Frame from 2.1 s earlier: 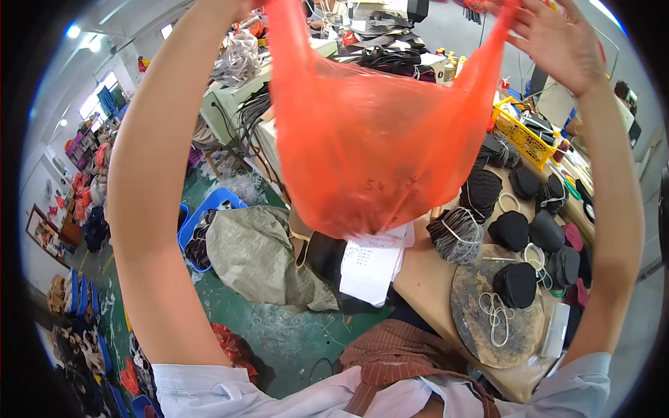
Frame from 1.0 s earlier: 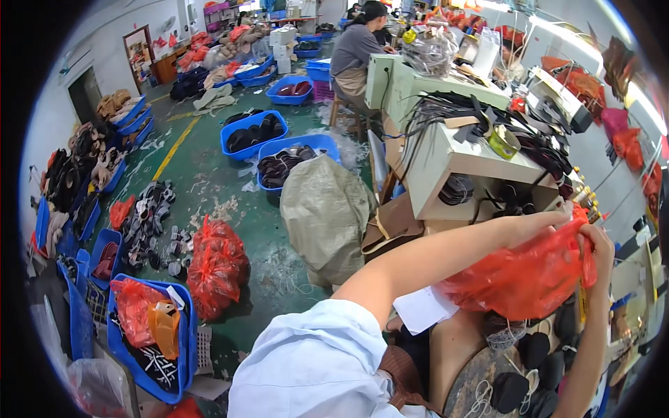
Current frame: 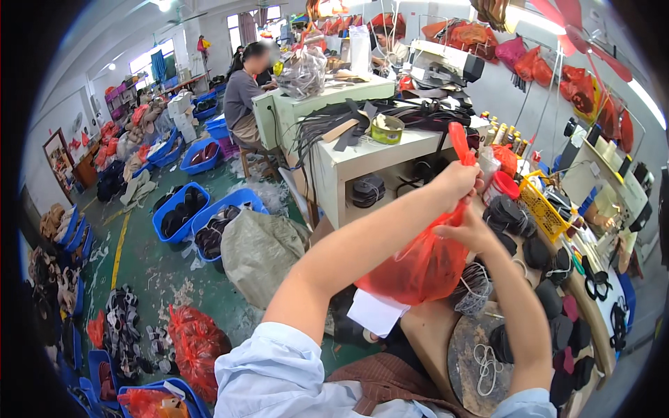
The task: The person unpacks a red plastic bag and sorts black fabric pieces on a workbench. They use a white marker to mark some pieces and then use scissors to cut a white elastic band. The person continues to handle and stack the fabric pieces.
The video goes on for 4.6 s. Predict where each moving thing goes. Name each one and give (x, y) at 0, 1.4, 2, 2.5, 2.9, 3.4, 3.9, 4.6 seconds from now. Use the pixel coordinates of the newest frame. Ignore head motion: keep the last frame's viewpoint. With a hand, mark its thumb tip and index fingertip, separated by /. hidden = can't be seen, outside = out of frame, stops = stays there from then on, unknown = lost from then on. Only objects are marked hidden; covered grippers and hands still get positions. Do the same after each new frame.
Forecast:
red plastic bag: (421, 263) (421, 270) (430, 287) (235, 236) (256, 199) stops
white paper notepad: (377, 311) (377, 311) (377, 311) (377, 311) (377, 311) (396, 284) (403, 239) (403, 240)
stack of black and grey patterned fabric pieces: (474, 289) (474, 289) (474, 289) (474, 289) (474, 289) (474, 289) (479, 304) (470, 323)
white elastic band: (461, 280) (461, 280) (461, 280) (461, 280) (461, 280) (461, 280) (477, 301) (464, 325)
left hand: (479, 166)/(480, 176) (464, 197)/(461, 209) (433, 274)/(448, 248) (239, 190)/(244, 182) (267, 228)/(260, 218) (375, 305)/(346, 284) (377, 247)/(360, 227) (431, 355)/(432, 313)
right hand: (437, 227)/(449, 190) (457, 218)/(460, 200) (497, 243)/(484, 240) (523, 327)/(519, 317) (514, 353)/(512, 343) (451, 319)/(478, 282) (463, 334)/(477, 308) (445, 351)/(458, 344)

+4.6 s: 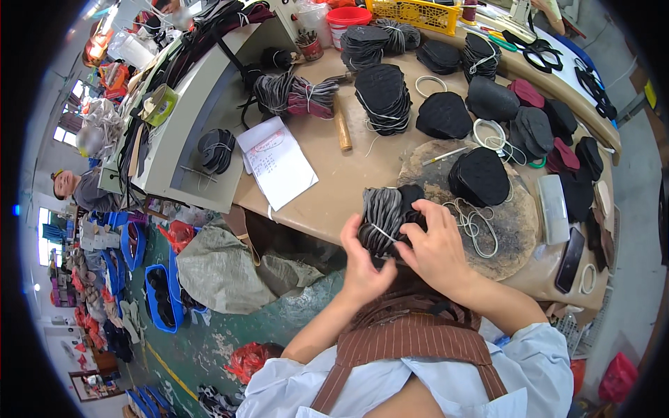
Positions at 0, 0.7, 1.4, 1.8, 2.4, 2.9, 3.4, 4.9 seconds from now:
stack of black and grey patterned fabric pieces: (390, 220) (403, 217) (395, 249) (366, 243) (396, 264) (404, 268) (405, 263) (300, 193)
white elastic band: (383, 232) (415, 202) (362, 196) (395, 216) (396, 241) (407, 208) (370, 203) (451, 172)
left hand: (396, 257)/(357, 216) (401, 249)/(363, 196) (380, 272)/(366, 220) (343, 248)/(345, 214) (372, 287)/(403, 279) (375, 290)/(411, 292) (363, 282)/(412, 262) (293, 215)/(303, 191)
right hand: (402, 250)/(411, 234) (449, 186)/(449, 197) (363, 164)/(359, 175) (423, 218)/(423, 225) (427, 254)/(428, 245) (440, 184)/(439, 199) (389, 193)/(387, 204) (462, 145)/(455, 148)

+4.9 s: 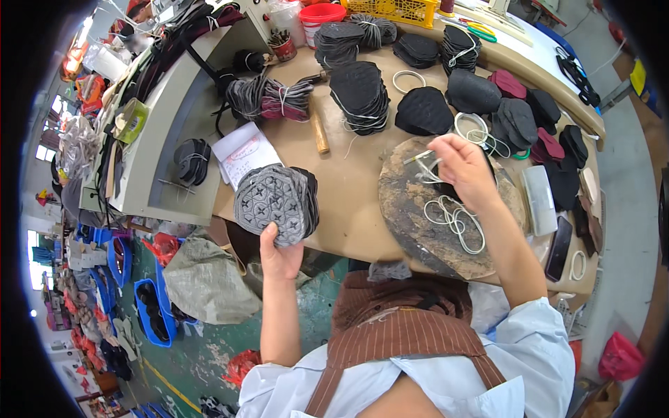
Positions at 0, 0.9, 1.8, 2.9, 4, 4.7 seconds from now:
stack of black and grey patterned fabric pieces: (277, 204) (294, 208) (331, 201) (373, 185) (349, 224) (290, 243)
white elastic band: (431, 167) (485, 138) stops
single black fabric piece: (389, 272) (386, 289) (383, 252) (329, 211) (404, 218) (326, 207)
left hand: (272, 227)/(280, 201) (267, 241)/(294, 205) (380, 274)/(378, 255) (375, 231)/(356, 206) (352, 222)/(329, 203) (258, 245)/(271, 226)
right hand: (442, 142)/(434, 146) (393, 290)/(387, 263) (395, 238)/(392, 228) (376, 204)/(390, 169) (419, 218)/(409, 207) (416, 156)/(416, 154)

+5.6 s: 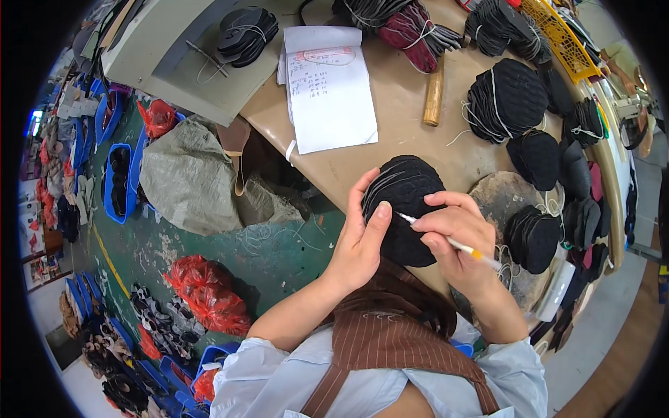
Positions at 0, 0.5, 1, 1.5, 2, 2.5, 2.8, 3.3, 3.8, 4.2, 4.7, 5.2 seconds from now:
stack of black and grey patterned fabric pieces: (408, 209) (407, 210) (406, 210) (404, 210) (403, 208) (403, 208) (402, 207) (402, 207) (390, 210) (404, 209) (407, 205) (392, 123)
white marker pen: (455, 242) (466, 244) (468, 236) (488, 223) (475, 208) (458, 214) (461, 218) (466, 222) (489, 397) outside (529, 404) (557, 265)
left hand: (383, 202)/(378, 173) (384, 202)/(379, 173) (386, 205)/(379, 173) (389, 238)/(386, 184) (382, 254)/(393, 246) (391, 259)/(405, 252) (387, 257)/(403, 249) (386, 257)/(402, 247) (388, 219)/(338, 179) (408, 234)/(375, 180) (409, 224)/(386, 173) (395, 125)/(376, 101)
right hand: (421, 235)/(424, 231) (430, 234)/(432, 234) (437, 226)/(440, 229) (474, 215)/(452, 203) (444, 211)/(438, 208) (423, 220)/(425, 213) (429, 219)/(429, 215) (439, 216)/(440, 214) outside outside (540, 398)/(530, 397) (540, 250)/(538, 254)

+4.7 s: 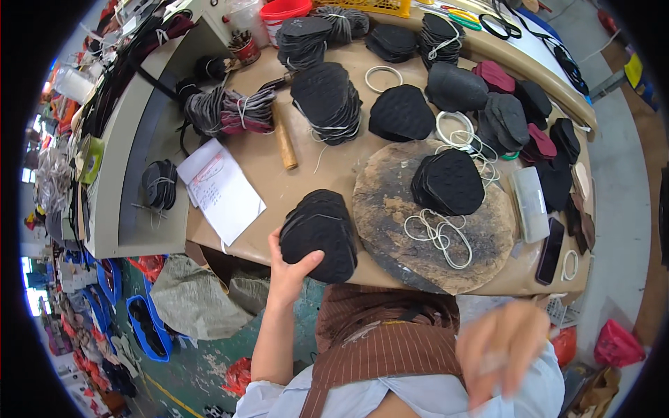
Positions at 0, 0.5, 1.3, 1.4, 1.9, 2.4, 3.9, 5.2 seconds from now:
stack of black and grey patterned fabric pieces: (319, 236) (271, 187) stops
white marker pen: (491, 363) (485, 188) (486, 184) (486, 180) (500, 170) (473, 174) (493, 163) hidden
tied bundle of black fabric pieces: (326, 102) (326, 102) (326, 102) (326, 102) (326, 102) (326, 102) (326, 102) (334, 65)
short stack of black quilted fabric pieces: (401, 113) (401, 113) (401, 113) (401, 113) (401, 113) (401, 113) (401, 113) (389, 77)
left hand: (316, 252)/(287, 224) (261, 192)/(251, 180) (255, 210)/(234, 201) (255, 210)/(224, 205) (439, 194)/(430, 162) (425, 217)/(442, 208) (433, 185)/(405, 149) (343, 55)/(309, 79)
right hand: (508, 350)/(491, 354) (463, 187)/(465, 191) (468, 176)/(467, 182) (470, 174)/(468, 180) (501, 159)/(489, 162) (458, 177)/(456, 177) (483, 173)/(486, 179) (386, 98)/(404, 56)

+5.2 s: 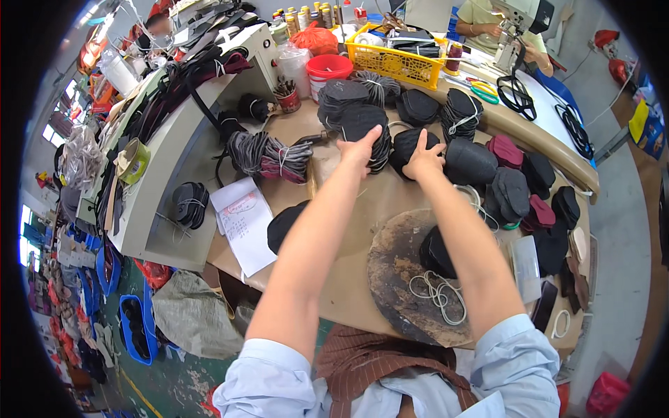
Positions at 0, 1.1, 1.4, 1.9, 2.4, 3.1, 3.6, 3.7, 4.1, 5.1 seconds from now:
stack of black and grey patterned fabric pieces: (286, 227) (333, 231) (343, 191) (359, 194) stops
stack of black fabric pieces: (438, 253) (443, 254) (444, 256) (470, 266) (526, 228) (490, 320) (492, 300) (494, 298) (493, 298) (441, 333)
looped white elastic band: (438, 297) (438, 297) (438, 297) (438, 297) (455, 302) (475, 216) (465, 209) stops
round worn cutting board: (434, 277) (434, 277) (434, 277) (434, 277) (434, 277) (434, 277) (428, 273) (427, 272) (419, 285) (390, 313)
left hand: (375, 126)/(342, 141) (330, 232)/(308, 221) (331, 187)/(334, 184) (350, 225)/(312, 215) (449, 311)/(464, 277) (461, 248)/(474, 237) (436, 211)/(431, 194) (429, 217)/(423, 202) (405, 240)/(394, 223) (333, 348)/(327, 342)
right hand: (406, 168)/(426, 130) (444, 258)/(463, 224) (443, 263)/(460, 235) (471, 261)/(473, 237) (541, 222)/(524, 211) (497, 325)/(489, 300) (502, 297)/(495, 275) (507, 293)/(497, 273) (499, 294)/(496, 275) (437, 340)/(432, 344)

